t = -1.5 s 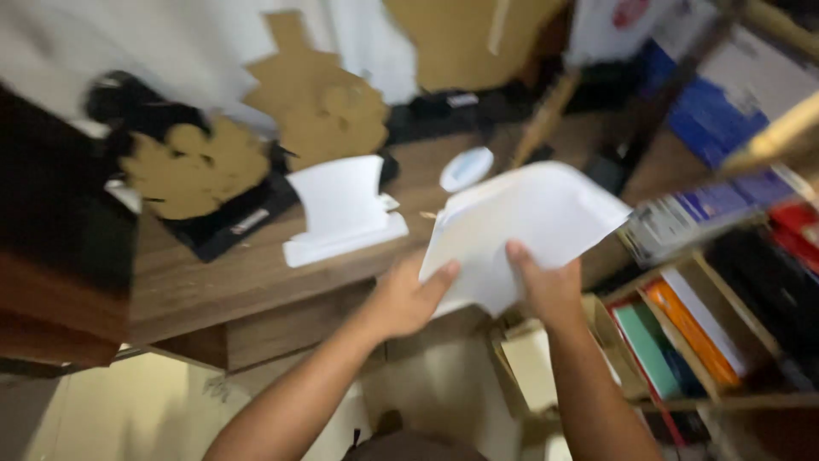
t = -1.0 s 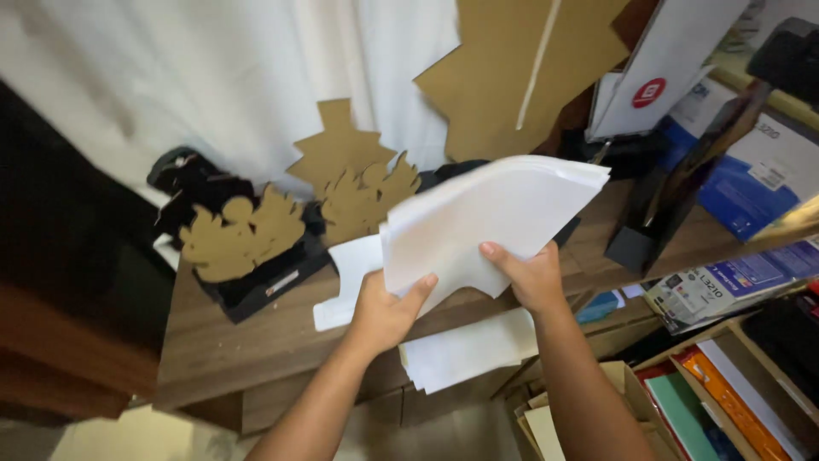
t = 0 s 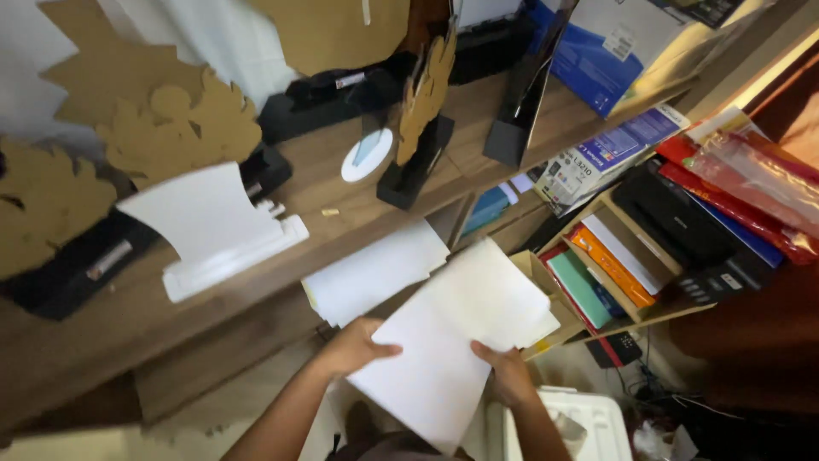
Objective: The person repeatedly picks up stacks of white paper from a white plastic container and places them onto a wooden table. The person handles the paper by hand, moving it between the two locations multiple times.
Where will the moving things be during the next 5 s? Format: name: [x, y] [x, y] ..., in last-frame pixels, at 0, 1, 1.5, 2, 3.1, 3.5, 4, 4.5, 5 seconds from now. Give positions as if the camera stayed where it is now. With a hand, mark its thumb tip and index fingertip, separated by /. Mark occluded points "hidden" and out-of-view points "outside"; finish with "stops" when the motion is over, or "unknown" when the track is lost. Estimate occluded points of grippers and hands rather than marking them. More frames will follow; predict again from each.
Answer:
stack of white paper: [450, 341] [396, 273] [402, 280] [402, 281] hidden hidden hidden hidden hidden
left hand: [400, 349]/[398, 343] [354, 321]/[348, 324] [352, 324]/[345, 323] [343, 315]/[343, 323] outside outside outside outside outside
right hand: [472, 341]/[478, 324] [424, 271]/[423, 267] [436, 281]/[432, 284] [433, 280]/[430, 286] outside outside outside outside outside

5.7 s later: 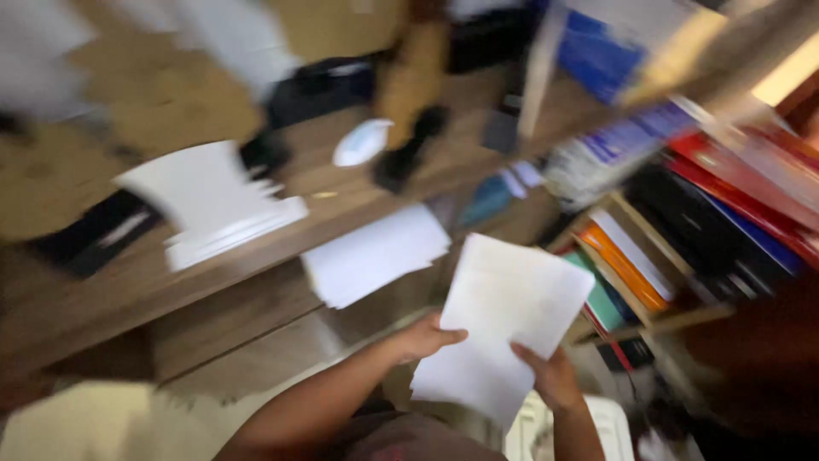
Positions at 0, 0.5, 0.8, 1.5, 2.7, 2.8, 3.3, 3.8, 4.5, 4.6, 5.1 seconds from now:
stack of white paper: [502, 327] [320, 113] [306, 126] [399, 234] [361, 258] [369, 254] [376, 255] [355, 262] stops
left hand: [466, 333]/[474, 326] [265, 165]/[274, 158] [266, 164]/[274, 160] [334, 262]/[342, 255] [320, 294]/[319, 287] [325, 279]/[323, 277] [324, 279]/[317, 279] [318, 291]/[316, 299] outside outside outside
right hand: [517, 346]/[520, 329] [337, 143]/[352, 129] [322, 135]/[338, 125] [400, 266]/[412, 238] [382, 264]/[378, 265] [385, 254]/[382, 255] [402, 262]/[400, 263] [420, 275]/[422, 276] outside outside outside

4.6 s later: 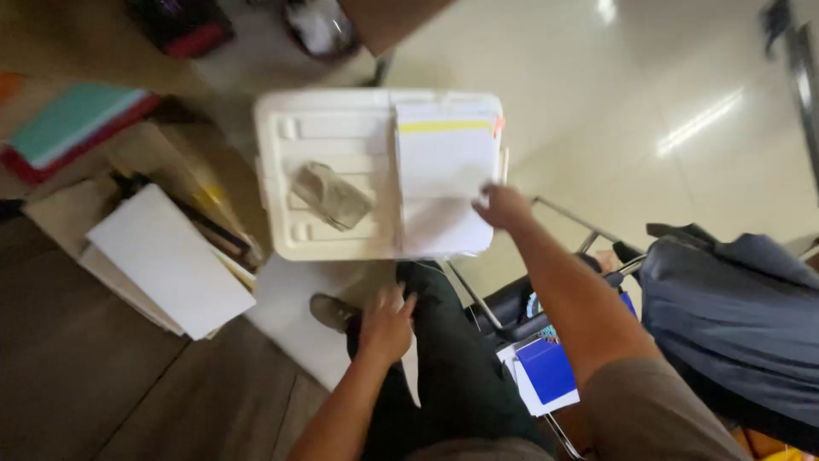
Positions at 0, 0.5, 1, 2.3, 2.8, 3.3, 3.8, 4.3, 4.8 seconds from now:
white paper stack with yellow edge: [445, 187] [465, 174] [470, 177] [327, 435] outside outside outside outside outside
left hand: [410, 318]/[412, 295] [457, 255]/[465, 227] [459, 249]/[468, 228] outside outside outside outside outside outside
right hand: [474, 206]/[485, 194] [475, 162]/[481, 107] [493, 165]/[486, 132] [378, 446]/[348, 383] outside outside outside outside outside

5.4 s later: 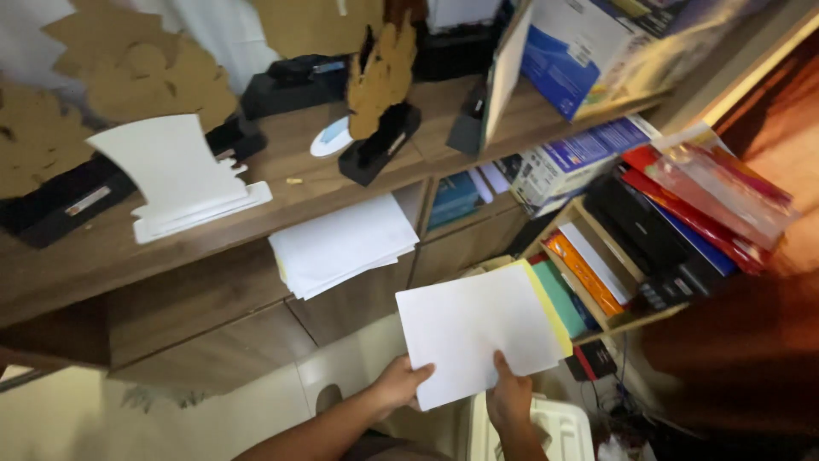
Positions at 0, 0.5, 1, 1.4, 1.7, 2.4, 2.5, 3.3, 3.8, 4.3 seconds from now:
white paper stack with yellow edge: [482, 333] [378, 298] [353, 268] [349, 272] [345, 263] [360, 255] stops
left hand: [432, 364]/[436, 368] [324, 327]/[331, 332] [294, 292]/[295, 295] [303, 288]/[300, 299] [297, 284]/[297, 291] [452, 417]/[440, 419] [470, 460]/[462, 456] outside outside outside
right hand: [500, 354]/[503, 340] [411, 322]/[411, 325] [376, 268]/[374, 274] [391, 284]/[387, 290] [427, 379]/[421, 385] outside outside outside outside outside

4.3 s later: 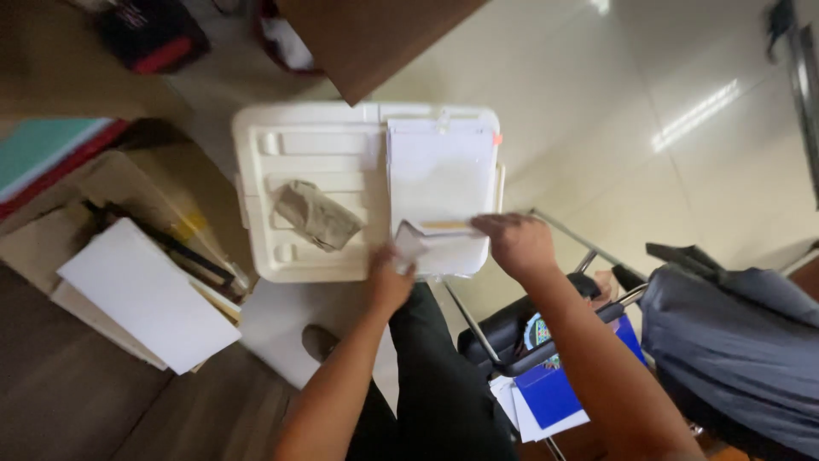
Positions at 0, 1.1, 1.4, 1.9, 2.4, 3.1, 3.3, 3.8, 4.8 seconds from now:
stack of white paper: [442, 237] outside outside outside outside outside outside outside hidden
left hand: [418, 266]/[405, 252] outside outside outside outside outside outside outside [342, 444]/[341, 441]
right hand: [499, 227]/[476, 219] outside outside outside outside outside outside outside [452, 313]/[456, 311]

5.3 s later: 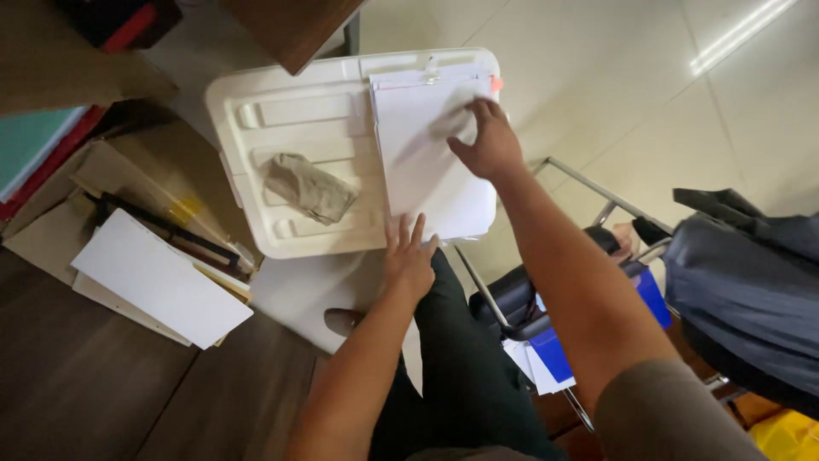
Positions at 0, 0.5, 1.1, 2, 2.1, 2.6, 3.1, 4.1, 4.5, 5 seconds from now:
thin bundle of white paper: [435, 160] [443, 167] [431, 311] outside outside outside outside hidden hidden hidden
thin bundle of white paper: hidden hidden [449, 123] [449, 123] [449, 123] [449, 123] [449, 123] [450, 175] [453, 180] [456, 180]
left hand: [424, 264]/[435, 234] [424, 245]/[435, 226] [372, 341]/[359, 314] outside outside outside outside [442, 267]/[455, 235] [442, 264]/[455, 231] [442, 267]/[452, 228]
right hand: [452, 142]/[472, 106] [447, 153]/[448, 127] [483, 276]/[470, 265] outside outside outside [305, 367]/[307, 362] [465, 151]/[467, 104] [468, 173]/[469, 133] [494, 188]/[499, 150]

